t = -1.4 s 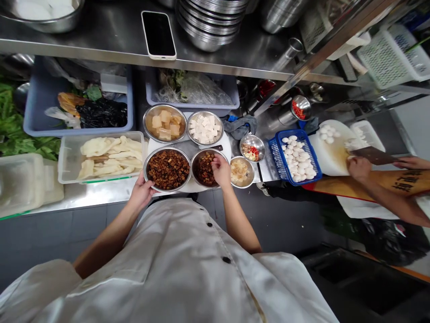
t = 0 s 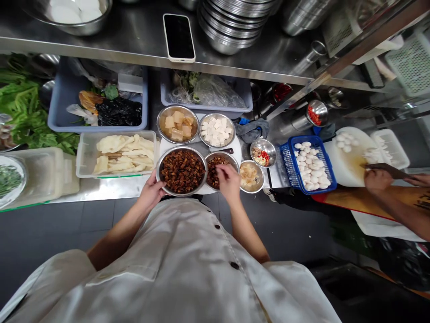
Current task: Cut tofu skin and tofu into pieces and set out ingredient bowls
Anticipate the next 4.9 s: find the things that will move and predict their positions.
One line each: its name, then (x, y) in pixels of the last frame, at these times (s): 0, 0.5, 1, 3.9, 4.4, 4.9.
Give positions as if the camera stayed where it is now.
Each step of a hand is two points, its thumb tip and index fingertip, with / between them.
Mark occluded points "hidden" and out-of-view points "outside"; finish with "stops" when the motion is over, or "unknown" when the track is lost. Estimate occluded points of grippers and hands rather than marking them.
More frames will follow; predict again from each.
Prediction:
large steel bowl of dark diced meat: (182, 170) (186, 165) (170, 174) outside hidden hidden
steel bowl of tan cubes: (178, 125) (178, 125) (177, 124) outside hidden hidden
left hand: (170, 183)/(166, 165) (173, 179)/(167, 162) (160, 188)/(154, 172) outside unknown
right hand: (217, 169)/(214, 167) (209, 167)/(205, 159) (185, 141)/(189, 138) unknown

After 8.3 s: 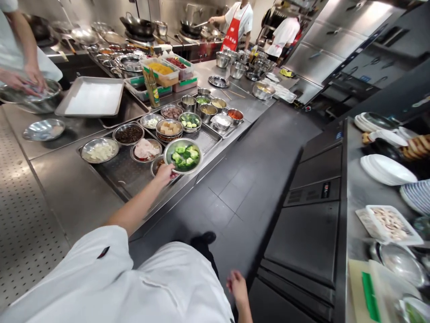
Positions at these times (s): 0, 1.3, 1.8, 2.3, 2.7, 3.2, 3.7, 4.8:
steel bowl of broccoli: (183, 156) (198, 134) (196, 131) stops
steel bowl of broccoli with pale stems: (190, 121) (199, 109) (214, 123) (213, 123) (214, 124) (214, 123) (217, 124) (213, 123)
left hand: (176, 167)/(176, 166) (193, 154)/(191, 156) (192, 157)/(192, 153) (194, 155)/(192, 153) (194, 153)/(192, 152) (196, 150)/(193, 146) (208, 145)/(206, 135) (204, 147)/(208, 139)
right hand: (226, 265)/(228, 273) (202, 125)/(202, 125) (220, 141)/(220, 142) (219, 141)/(220, 142) stops

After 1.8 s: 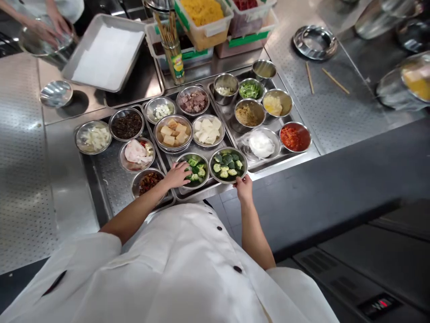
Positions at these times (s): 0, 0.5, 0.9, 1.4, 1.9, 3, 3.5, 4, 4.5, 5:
steel bowl of broccoli: (192, 170) (192, 170) (192, 170) (192, 170) (192, 170) (192, 170) (192, 170) (192, 170) (190, 172) (218, 134)
steel bowl of broccoli with pale stems: (228, 165) (227, 165) (227, 166) (228, 165) (230, 170) (221, 170) (222, 168) (223, 168) (236, 177) (252, 212)
left hand: (188, 181)/(192, 175) (191, 180)/(192, 174) (191, 179)/(193, 173) (198, 174)/(198, 165) (216, 175)/(221, 159) (209, 177)/(219, 167) (209, 177)/(212, 168) (210, 177)/(214, 164) (178, 168)/(178, 163) (203, 143)/(199, 138)
right hand: (237, 177)/(238, 176) (236, 176)/(237, 175) (236, 176)/(237, 175) (235, 176)/(236, 174) (233, 180)/(234, 181) (227, 182)/(228, 181) (228, 180)/(229, 180) (227, 181)/(229, 180) (241, 190)/(243, 189) (250, 223)/(252, 223)

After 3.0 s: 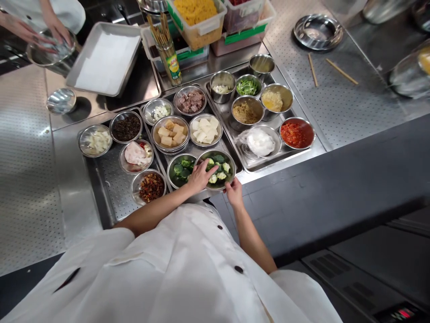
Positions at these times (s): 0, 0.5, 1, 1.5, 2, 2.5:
steel bowl of broccoli: (183, 171) (183, 171) (183, 171) (187, 172) (212, 133) (208, 162)
steel bowl of broccoli with pale stems: (216, 170) (217, 168) (218, 168) (233, 176) (249, 209) (244, 318)
left hand: (207, 177)/(217, 167) (207, 177)/(210, 168) (208, 177)/(212, 164) (177, 169)/(177, 163) (201, 143)/(196, 138) (234, 246)/(237, 240)
right hand: (225, 182)/(226, 181) (226, 180)/(228, 180) (226, 181)/(227, 180) (240, 190)/(242, 189) (249, 224)/(253, 224) outside/(234, 320)

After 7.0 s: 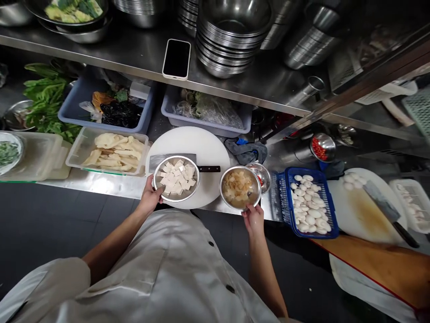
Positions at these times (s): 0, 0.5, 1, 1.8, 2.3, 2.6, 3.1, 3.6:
steel bowl of white tofu cubes: (177, 178) (150, 191) (80, 226) outside outside outside outside outside
steel bowl of pale soaked pieces: (241, 188) (211, 147) (206, 147) stops
lined bowl of chopped green herbs: (8, 153) (8, 153) (8, 153) (8, 153) (8, 153) (8, 153) (8, 153) outside
left hand: (166, 188)/(158, 175) (141, 204)/(131, 194) unknown
right hand: (244, 201)/(248, 204) (217, 156)/(223, 158) (157, 172)/(167, 172) outside unknown

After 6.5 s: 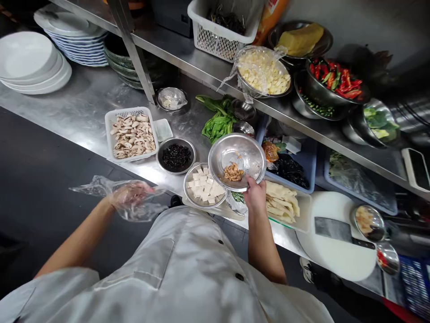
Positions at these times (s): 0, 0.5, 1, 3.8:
steel bowl of white tofu cubes: (205, 186) (205, 186) (203, 183) (235, 207)
steel bowl with dried shrimp: (236, 162) (224, 180) (242, 195) (230, 185)
clear plastic wrap: (124, 197) (152, 196) (176, 196) hidden
right hand: (243, 175)/(247, 171) (236, 188)/(237, 186) (249, 207)/(249, 206) (328, 202)/(316, 203)

